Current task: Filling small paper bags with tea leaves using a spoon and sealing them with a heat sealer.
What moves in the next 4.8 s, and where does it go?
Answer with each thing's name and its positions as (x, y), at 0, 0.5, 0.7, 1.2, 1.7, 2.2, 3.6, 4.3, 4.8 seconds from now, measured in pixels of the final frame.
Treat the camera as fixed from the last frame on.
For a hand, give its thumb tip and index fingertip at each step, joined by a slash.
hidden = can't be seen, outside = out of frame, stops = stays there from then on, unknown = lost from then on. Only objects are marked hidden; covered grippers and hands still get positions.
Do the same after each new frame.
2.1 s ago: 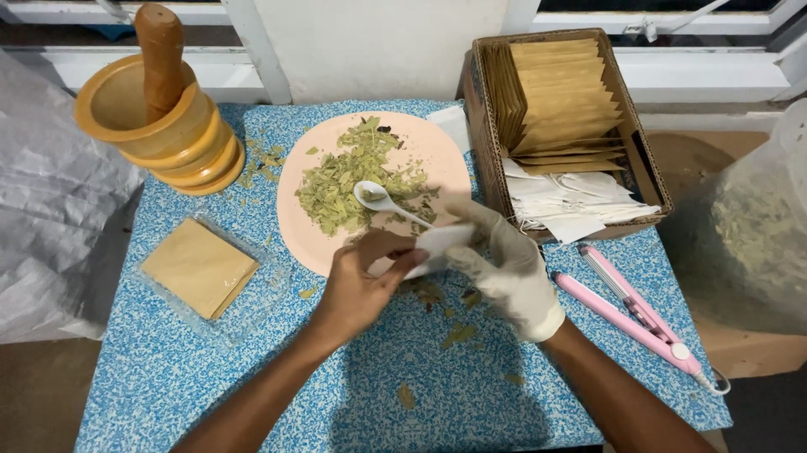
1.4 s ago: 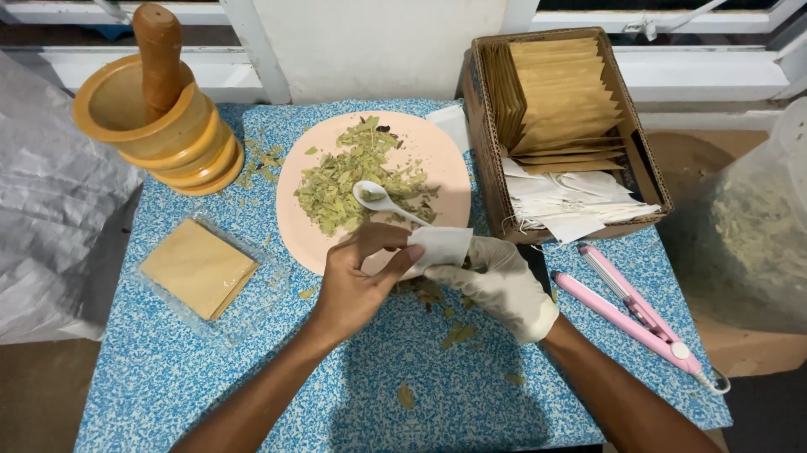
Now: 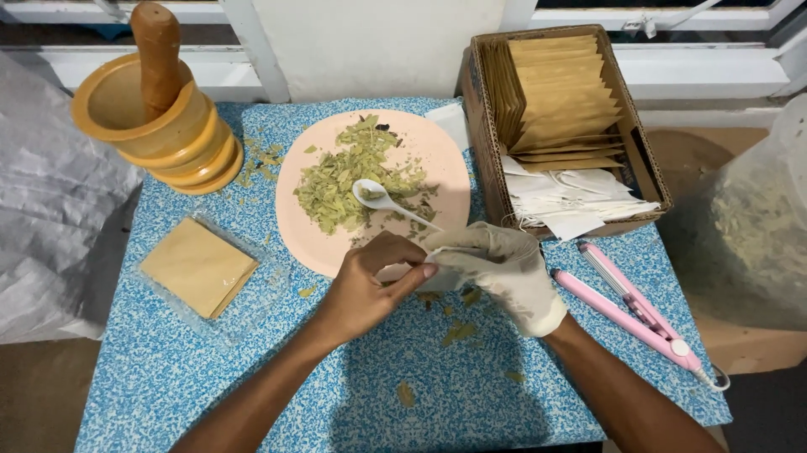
white paper tea bag: (439, 273) (439, 273) (439, 272) (439, 266) (442, 254) (444, 251) (422, 255) (426, 263) (428, 261)
pink heat sealer: (633, 311) (633, 311) (633, 311) (633, 311) (633, 311) (620, 301) (463, 258) (466, 266) (468, 266)
left hand: (431, 271)/(426, 272) (432, 272)/(425, 261) (430, 272)/(425, 265) (428, 263)/(426, 258) (424, 259)/(422, 248) (420, 257)/(421, 246) (399, 261)/(402, 255) (409, 272)/(412, 263) (411, 275)/(414, 262)
right hand: (442, 263)/(436, 246) (436, 258)/(433, 245) (440, 254)/(434, 249) (448, 251)/(432, 247) (566, 291)/(580, 253) (601, 321)/(635, 271) (433, 273)/(420, 249) (427, 287)/(436, 224) (430, 286)/(437, 224)

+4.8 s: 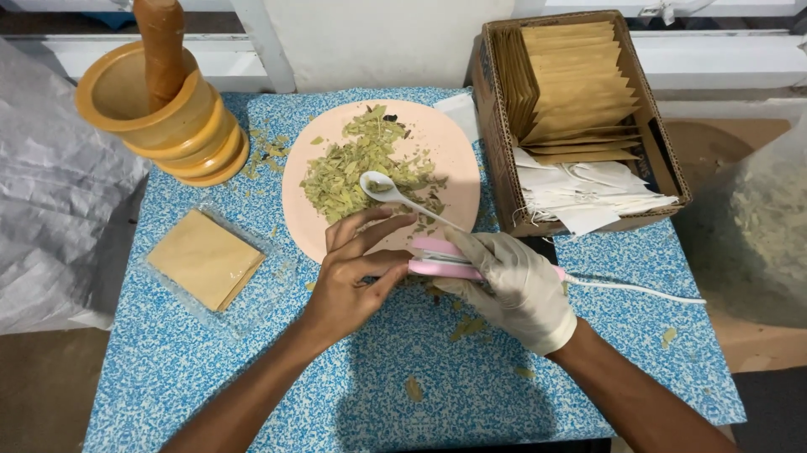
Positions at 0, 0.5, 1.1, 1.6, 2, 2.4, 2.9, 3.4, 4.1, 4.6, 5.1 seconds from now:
right hand: (437, 283)/(444, 221) (437, 282)/(443, 223) (437, 282)/(445, 223) (449, 276)/(454, 240) stops

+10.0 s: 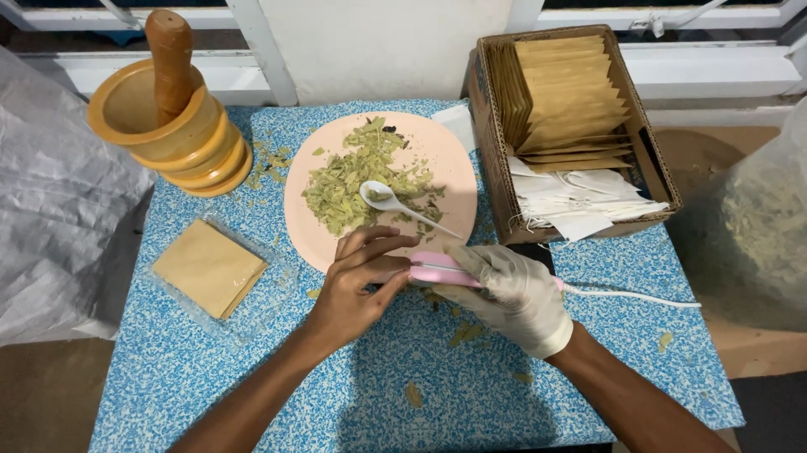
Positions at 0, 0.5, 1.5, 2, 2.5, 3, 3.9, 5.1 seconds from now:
white paper tea bag: hidden hidden (432, 260) (426, 259) (424, 257) (426, 259) (416, 246) (422, 282)
pink heat sealer: (478, 272) (478, 272) (476, 271) (592, 294) (629, 302) (623, 296) (645, 314) (645, 314)
left hand: (414, 268)/(416, 264) (414, 269)/(416, 265) (411, 268)/(413, 263) (405, 268)/(408, 254) (403, 268)/(405, 251) (406, 269)/(408, 251) (398, 255)/(394, 251) (427, 326)/(420, 282)
right hand: (441, 282)/(451, 244) (441, 283)/(449, 244) (442, 286)/(450, 234) (543, 338)/(564, 244) (595, 320)/(625, 255) (590, 315)/(629, 248) (402, 272)/(397, 250) (393, 274)/(395, 263)

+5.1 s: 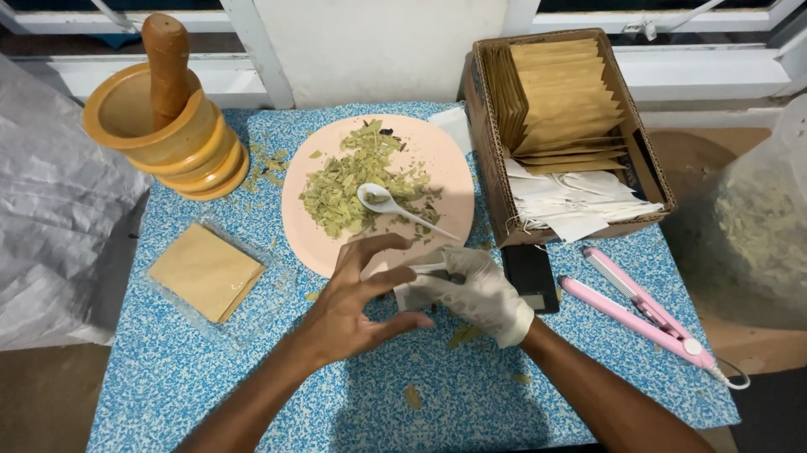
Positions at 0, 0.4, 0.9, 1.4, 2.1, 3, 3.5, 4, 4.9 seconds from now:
white paper tea bag: (420, 283) (415, 285) (409, 272) (406, 269) (312, 219) (320, 220) (298, 211) (333, 225) (386, 259)
brown paper sachet: (204, 272) (204, 272) (204, 272) (204, 272) (204, 272) (198, 275) (198, 274) (379, 312) (418, 300)
left hand: (426, 326)/(418, 283) (425, 315)/(419, 291) (414, 299)/(408, 286) (406, 286)/(399, 284) (320, 222)/(321, 232) (330, 228)/(327, 232) (307, 213)/(304, 223) (347, 234)/(340, 238) (392, 278)/(393, 275)
right hand: (392, 275)/(393, 264) (395, 288)/(395, 282) (408, 284)/(415, 286) (395, 289)/(399, 266) (310, 338)/(310, 331) (285, 318)/(287, 310) (293, 315)/(293, 308) (420, 288)/(409, 296) (429, 280)/(418, 266)

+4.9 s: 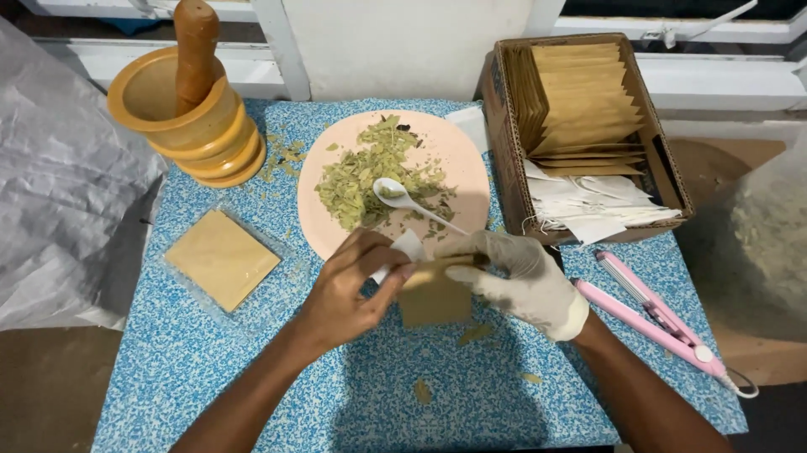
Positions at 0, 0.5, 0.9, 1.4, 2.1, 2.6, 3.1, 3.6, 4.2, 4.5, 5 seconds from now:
white paper tea bag: (402, 250) (410, 251) (409, 254) (408, 253) (406, 256) (408, 258) (412, 262) (401, 245) (381, 241) (368, 262) (389, 269)
brown paper sachet: (435, 292) (435, 305) (435, 304) (434, 298) (427, 298) (432, 303) (434, 307) (440, 305) (409, 205) (414, 210) (415, 208)
left hand: (408, 269)/(408, 267) (413, 271)/(417, 267) (414, 271)/(412, 272) (410, 270)/(408, 269) (413, 270)/(406, 273) (417, 274)/(409, 276) (419, 281)/(412, 280) (405, 264)/(404, 267) (401, 249)/(388, 255) (400, 245)/(392, 253) (401, 246)/(401, 253)
right hand: (446, 273)/(435, 259) (440, 269)/(430, 258) (439, 270)/(428, 257) (438, 269)/(429, 256) (440, 274)/(431, 249) (444, 272)/(427, 265) (444, 276)/(437, 270) (466, 269)/(449, 263) (441, 253)/(433, 236) (405, 274)/(407, 247) (403, 275)/(402, 253)

